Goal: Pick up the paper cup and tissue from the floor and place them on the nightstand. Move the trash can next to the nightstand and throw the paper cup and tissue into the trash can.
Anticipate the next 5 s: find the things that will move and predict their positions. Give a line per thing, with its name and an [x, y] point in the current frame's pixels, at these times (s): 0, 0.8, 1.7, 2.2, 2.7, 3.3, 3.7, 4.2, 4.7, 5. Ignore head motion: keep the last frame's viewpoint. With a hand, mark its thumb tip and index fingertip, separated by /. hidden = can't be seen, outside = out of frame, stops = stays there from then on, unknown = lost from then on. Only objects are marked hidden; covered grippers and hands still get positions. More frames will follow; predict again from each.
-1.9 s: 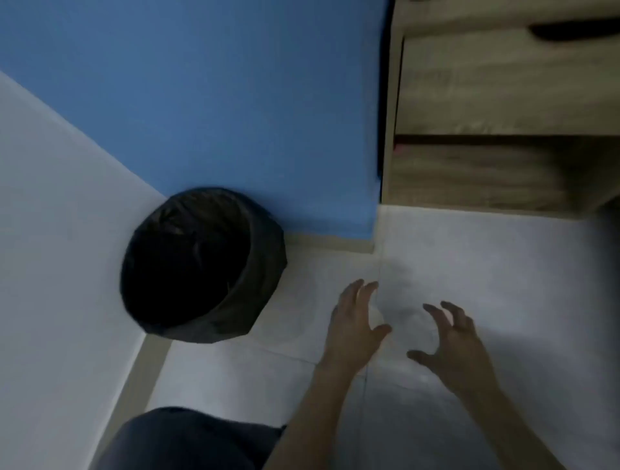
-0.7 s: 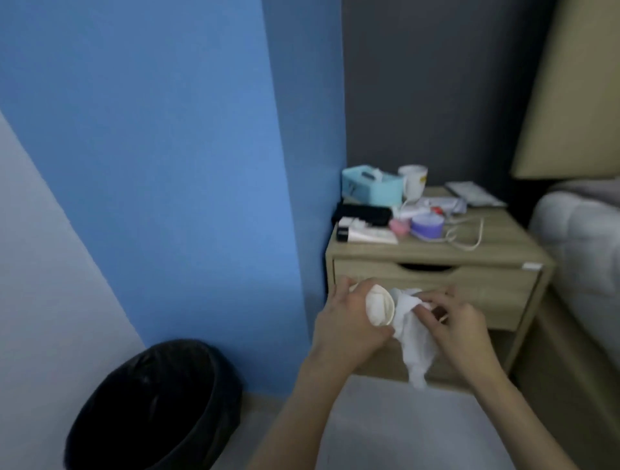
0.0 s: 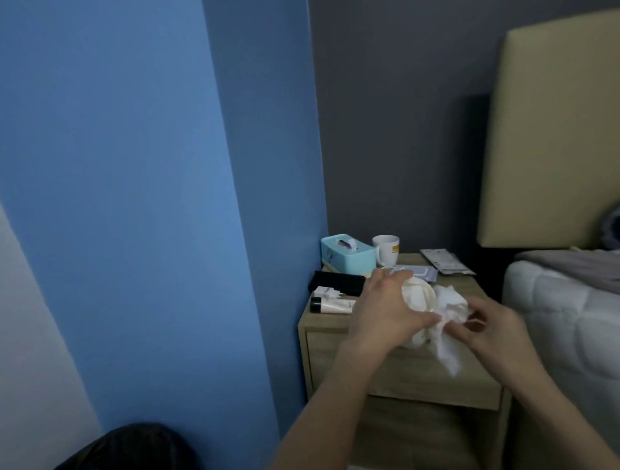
white paper cup: [417, 302] [448, 296] [447, 293] [447, 294] [444, 291] [439, 295] stops
crumpled white tissue: [449, 320] [477, 304] [468, 311] [466, 314] [469, 308] stops
left hand: [441, 311]/[415, 266] [465, 293]/[442, 267] [465, 294]/[440, 269] [460, 295]/[436, 274] [460, 292]/[432, 274] [418, 292]/[398, 273] [353, 259]/[356, 256] outside outside outside
right hand: [446, 320]/[444, 301] [488, 303]/[485, 295] [469, 320]/[470, 301] [466, 323]/[468, 306] [465, 324]/[472, 294] [471, 314]/[470, 282] [391, 253]/[394, 225] outside outside outside

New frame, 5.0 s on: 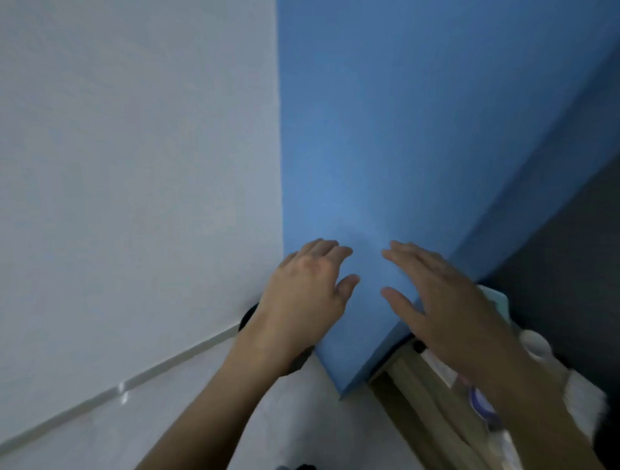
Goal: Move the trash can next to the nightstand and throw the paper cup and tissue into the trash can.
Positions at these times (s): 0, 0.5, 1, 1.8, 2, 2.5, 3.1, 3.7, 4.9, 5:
white paper cup: [502, 445] [502, 445] [502, 445] [502, 445] [502, 445] [502, 445] [525, 440] [445, 444] outside outside
crumpled white tissue: outside outside outside outside outside outside outside [474, 455] outside outside
black-lined trash can: [250, 320] [250, 320] [250, 320] outside outside outside stops
left hand: [356, 270]/[352, 246] [274, 349]/[267, 335] [283, 372]/[279, 355] outside outside [448, 449]/[446, 429] outside/[531, 425] [466, 457]/[442, 426] outside outside
right hand: [380, 284]/[377, 246] [302, 336]/[292, 324] [299, 367]/[289, 355] outside outside [479, 452]/[472, 429] outside/[526, 460] [478, 455]/[476, 443] outside outside

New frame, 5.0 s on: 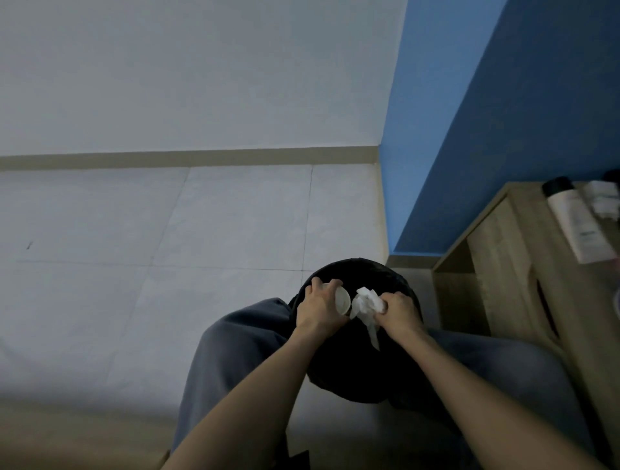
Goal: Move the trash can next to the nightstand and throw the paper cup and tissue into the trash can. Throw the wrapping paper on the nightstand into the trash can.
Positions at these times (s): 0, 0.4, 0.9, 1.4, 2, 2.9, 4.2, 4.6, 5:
white paper cup: [341, 300] [348, 349] hidden hidden hidden hidden hidden hidden hidden
crumpled white tissue: [367, 307] [335, 217] stops
left hand: [354, 317]/[340, 279] [358, 294]/[340, 262] outside/[598, 257] outside outside [617, 350]/[601, 313] outside outside outside
right hand: [375, 309]/[379, 306] [381, 315]/[378, 288] outside outside outside outside outside outside outside

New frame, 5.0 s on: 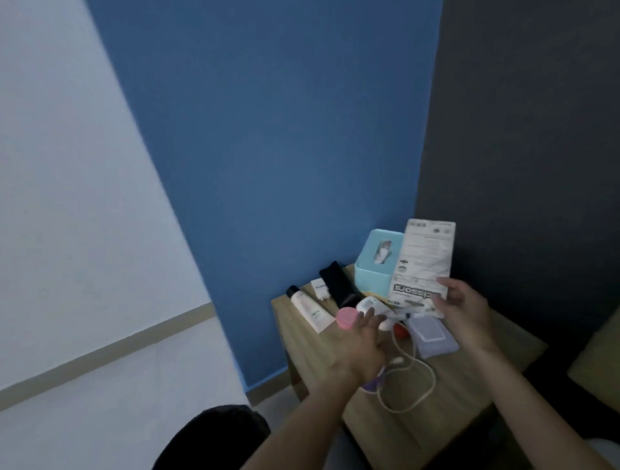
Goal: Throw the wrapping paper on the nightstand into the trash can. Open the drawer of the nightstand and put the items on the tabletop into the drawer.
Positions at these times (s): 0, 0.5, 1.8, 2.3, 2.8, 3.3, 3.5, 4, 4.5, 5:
black-lined trash can: [208, 441] [208, 441] outside [176, 393] [170, 373] stops
flat printed wrapping package: [423, 266] [197, 366] [189, 379] stops
wooden nightstand drawer: [301, 370] [301, 370] [301, 370] [301, 370] [301, 370] [301, 370] [301, 370] [317, 385] [319, 386] [315, 400]
left hand: [379, 338]/[377, 307] [123, 465]/[130, 423] outside [154, 421]/[150, 418] [161, 383]/[156, 366] [284, 367]/[280, 351] [325, 387]/[314, 372] [333, 389]/[323, 377] [332, 392]/[322, 373] [319, 397]/[323, 389]
right hand: [425, 298]/[427, 282] [195, 404]/[191, 387] [235, 447]/[250, 420] [212, 379]/[219, 361] [206, 355]/[210, 338] [302, 357]/[307, 340] [343, 382]/[347, 366] [344, 390]/[346, 372] [345, 389]/[349, 365] [347, 392]/[348, 370]

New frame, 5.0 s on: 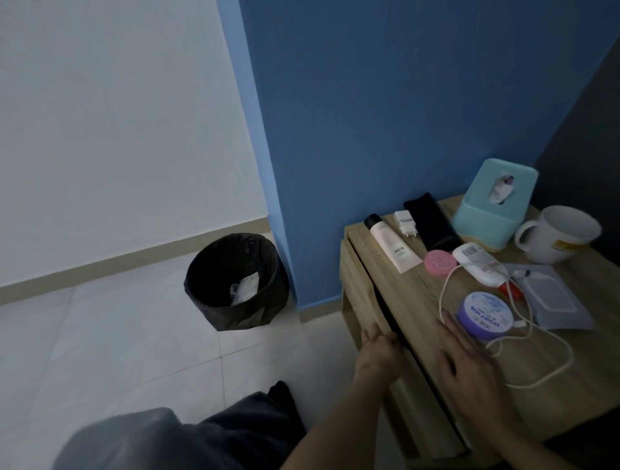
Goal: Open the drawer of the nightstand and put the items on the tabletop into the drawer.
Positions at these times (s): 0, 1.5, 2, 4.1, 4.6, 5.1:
wooden nightstand drawer: [389, 344] [344, 354] stops
round purple jar: [485, 316] [485, 316] [492, 315] hidden [332, 419] [332, 419]
pale lavender wipes pack: [550, 296] [550, 296] [530, 287] [357, 396] [365, 406] [365, 406]
cream tube with black cap: [392, 243] [392, 243] [392, 243] [392, 243] [392, 243] [380, 238]
small round pink container: [440, 263] [440, 263] [440, 263] [440, 263] [440, 263] [424, 261]
left hand: [394, 341]/[396, 333] [428, 310]/[430, 292] [513, 332]/[492, 293] [346, 415]/[333, 383] [359, 302]/[346, 271] [402, 269]/[403, 239]
right hand: [439, 349]/[438, 323] [533, 318]/[549, 300] [515, 304]/[537, 289] [334, 418]/[363, 383] [392, 289]/[398, 272] [420, 270]/[431, 252]

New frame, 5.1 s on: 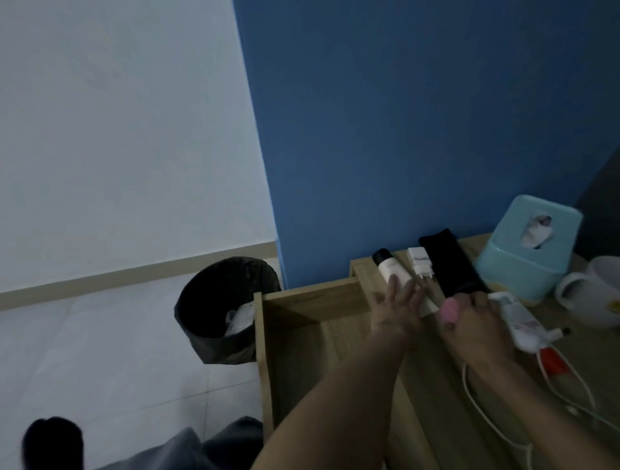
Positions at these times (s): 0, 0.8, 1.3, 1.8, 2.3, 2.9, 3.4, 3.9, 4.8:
cream tube with black cap: [397, 276] [352, 312] [294, 396] [295, 397] [301, 385] stops
small round pink container: [450, 310] [406, 344] [342, 405] [335, 409] [362, 418] stops
flat black pouch: [451, 262] [451, 262] [451, 262] [451, 262] [451, 262] [452, 252] [455, 259] [456, 254] [388, 277]
white bottle with red cap: [521, 325] [521, 325] [521, 325] [521, 325] [521, 325] [506, 307] [501, 316] [497, 315] [471, 270]
left hand: [423, 318]/[425, 281] [369, 343]/[372, 335] [307, 400]/[305, 409] [309, 406]/[305, 401] [392, 304]/[399, 280] [477, 297]/[481, 264] [487, 308]/[478, 284] [476, 284]/[458, 261] [409, 288]/[367, 279]
right hand: [445, 321]/[460, 299] [401, 351]/[405, 315] [346, 417]/[345, 375] [337, 401]/[340, 376] [475, 317]/[486, 295] [491, 311]/[519, 309] [489, 322]/[489, 312] [492, 334]/[501, 321] [460, 293]/[494, 264]

